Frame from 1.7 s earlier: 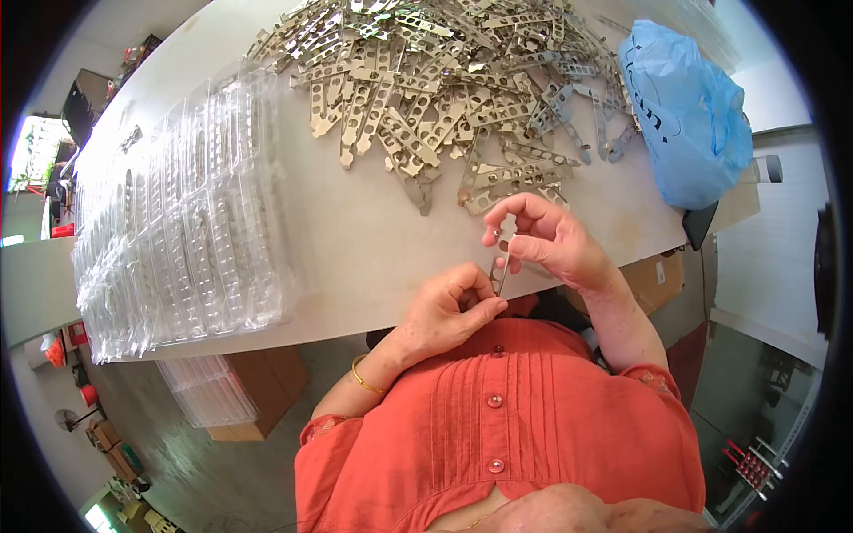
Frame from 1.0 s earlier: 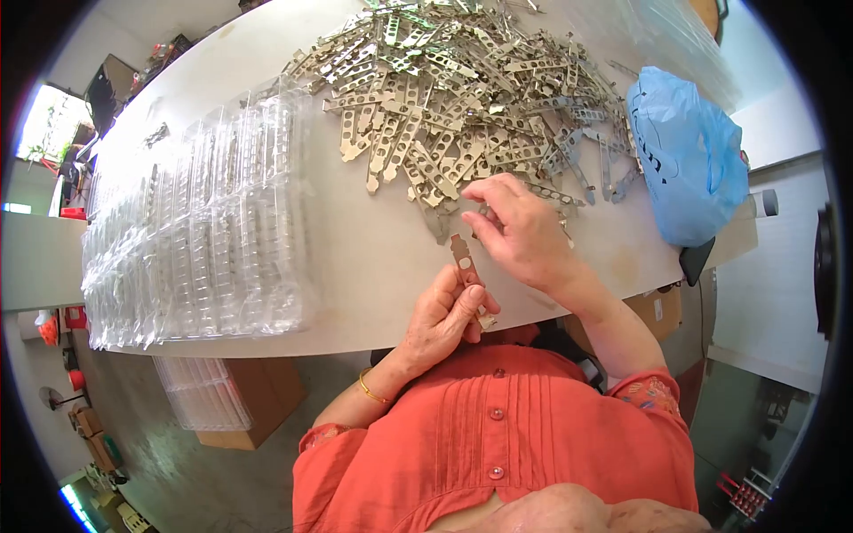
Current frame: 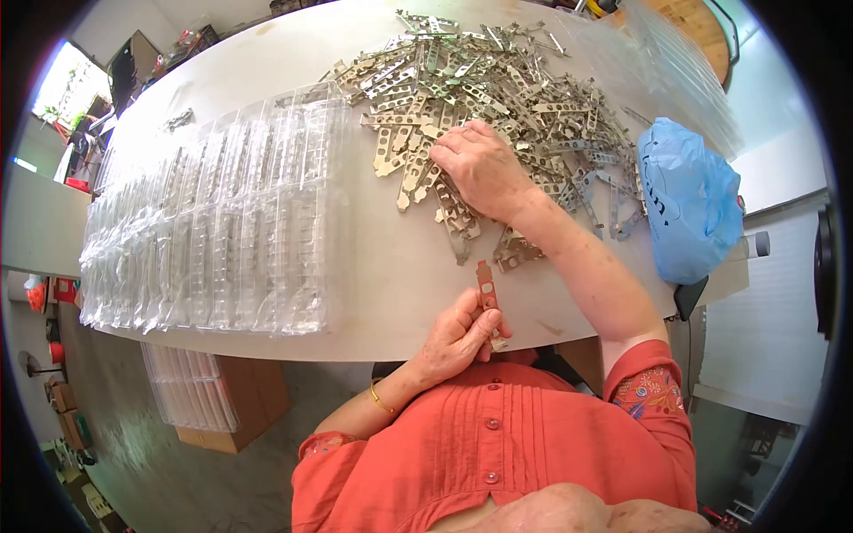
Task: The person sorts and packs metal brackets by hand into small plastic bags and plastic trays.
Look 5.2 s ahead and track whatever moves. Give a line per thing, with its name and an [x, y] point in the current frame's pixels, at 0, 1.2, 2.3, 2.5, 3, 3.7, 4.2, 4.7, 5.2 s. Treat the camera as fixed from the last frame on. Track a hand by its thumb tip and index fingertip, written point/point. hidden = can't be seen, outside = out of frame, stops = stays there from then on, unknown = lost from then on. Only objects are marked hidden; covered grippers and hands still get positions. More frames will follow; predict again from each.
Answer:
perforated metal bracket: [490, 302] [487, 299] [513, 305] [513, 300] [506, 292] [509, 295] stops
perforated metal bracket: hidden [497, 168] [534, 315] [531, 310] [535, 285] [525, 293] [525, 300] [523, 300] [533, 300]
left hand: [496, 311]/[500, 312] [494, 304]/[500, 309] [524, 303]/[529, 302] [526, 299]/[527, 304] [503, 284]/[518, 288] [506, 286]/[514, 294] [508, 291]/[516, 299] [508, 294]/[516, 298] [509, 292]/[522, 291]
right hand: [454, 160]/[444, 158] [505, 187]/[499, 182] [542, 312]/[518, 297] [544, 314]/[531, 309] [539, 299]/[534, 294] [530, 306]/[528, 300] [529, 315]/[528, 310] [529, 315]/[528, 311] [535, 310]/[534, 304]

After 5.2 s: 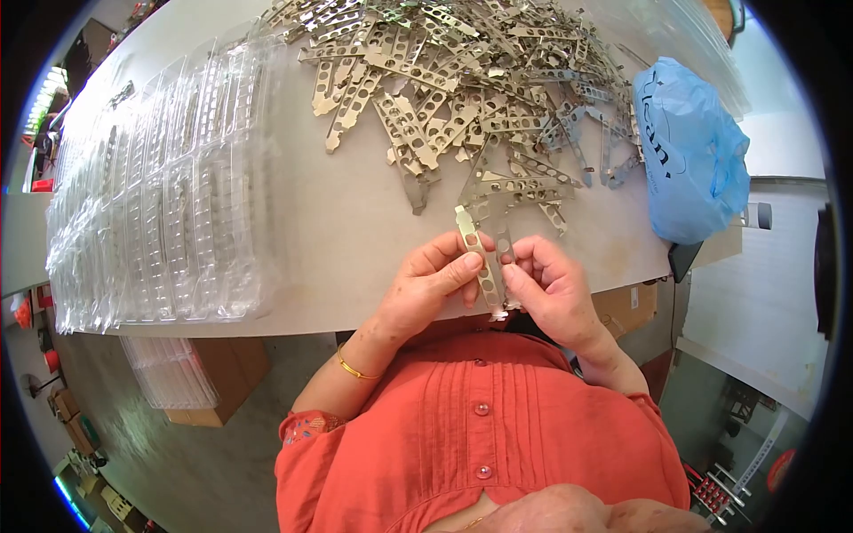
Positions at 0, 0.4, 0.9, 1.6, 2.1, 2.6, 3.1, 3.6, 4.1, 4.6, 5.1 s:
perforated metal bracket: [478, 259] [479, 260] [483, 259] [486, 276] stops
perforated metal bracket: [507, 259] [487, 260] [505, 250] [510, 271] [503, 274] [502, 275] [501, 277] [501, 277] [512, 271] [520, 271] [502, 279]
left hand: [475, 251]/[493, 248] [477, 254]/[492, 257] [479, 255]/[480, 235] [472, 251]/[477, 240] [472, 250]/[479, 247] unknown
right hand: [510, 271]/[508, 264] [506, 270]/[505, 266] [505, 280]/[507, 277] [515, 292]/[518, 291] [508, 298]/[512, 294] [508, 299]/[513, 296] [507, 299]/[511, 297] [504, 301]/[510, 297] [514, 293]/[519, 291] [524, 290]/[529, 289] [507, 303]/[511, 299]

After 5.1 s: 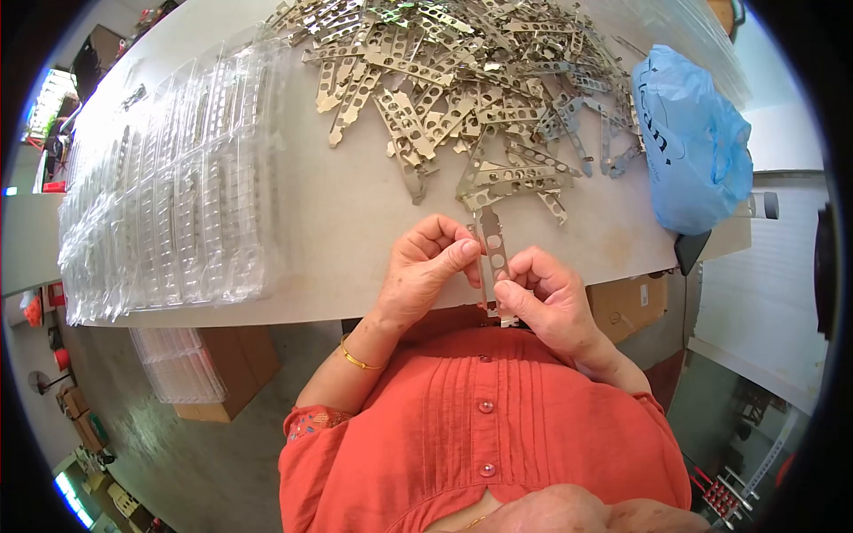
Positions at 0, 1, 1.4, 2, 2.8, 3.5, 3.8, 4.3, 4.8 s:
perforated metal bracket: [482, 268] [488, 264] [491, 264] [493, 263] [486, 265] [478, 269] [477, 266] [475, 266] [477, 294]
perforated metal bracket: [498, 264] [492, 264] [496, 264] [507, 259] [491, 265] [482, 269] [481, 265] [479, 266] [480, 295]
left hand: [473, 243]/[469, 244] [481, 253]/[480, 253] [486, 257]/[482, 253] [492, 249]/[487, 237] [490, 254]/[485, 247] [475, 243]/[471, 240] [474, 240]/[470, 238] [475, 246]/[472, 243] [487, 269]/[483, 265]
right hand: [503, 287]/[507, 283] [501, 284]/[509, 277] [504, 283]/[512, 277] [510, 277]/[516, 278] [503, 266]/[496, 265] [497, 312]/[485, 214] [492, 319]/[469, 219] [490, 317]/[477, 211] [506, 272]/[492, 226]

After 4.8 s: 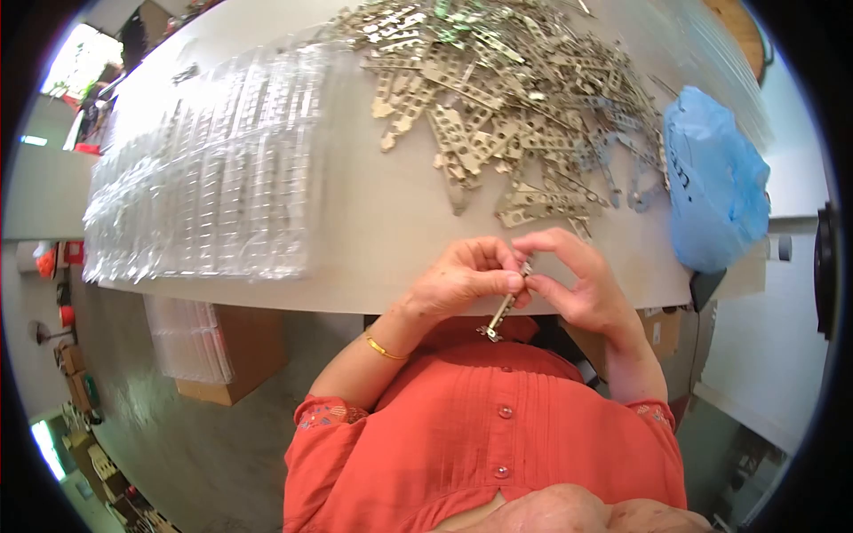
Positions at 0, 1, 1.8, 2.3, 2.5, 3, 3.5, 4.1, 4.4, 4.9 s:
perforated metal bracket: [507, 301] [516, 270] [529, 269] [527, 269] [528, 265] [526, 264] [525, 263] [519, 263] [510, 261] [568, 291]
perforated metal bracket: [509, 302] [520, 271] [531, 271] [530, 269] [531, 266] [529, 265] [529, 264] [523, 264] [513, 261] [574, 290]
small clear plastic bag: hidden hidden hidden hidden hidden hidden hidden [769, 174] [769, 218] [672, 248]
left hand: [518, 280]/[514, 276] [503, 277]/[506, 265] [522, 276]/[527, 275] [525, 272]/[527, 271] [525, 270]/[526, 268] [522, 270]/[526, 267] [521, 271]/[527, 268] [516, 271]/[521, 265] [513, 269]/[517, 266] [566, 306]/[565, 309]
right hand: [535, 284]/[528, 240] [546, 274]/[547, 265] [649, 248]/[654, 236] [748, 179]/[745, 162] [727, 164]/[727, 150] [724, 160]/[723, 168] [720, 156]/[723, 159] [784, 194]/[778, 197] [787, 241]/[775, 240] [680, 270]/[682, 279]

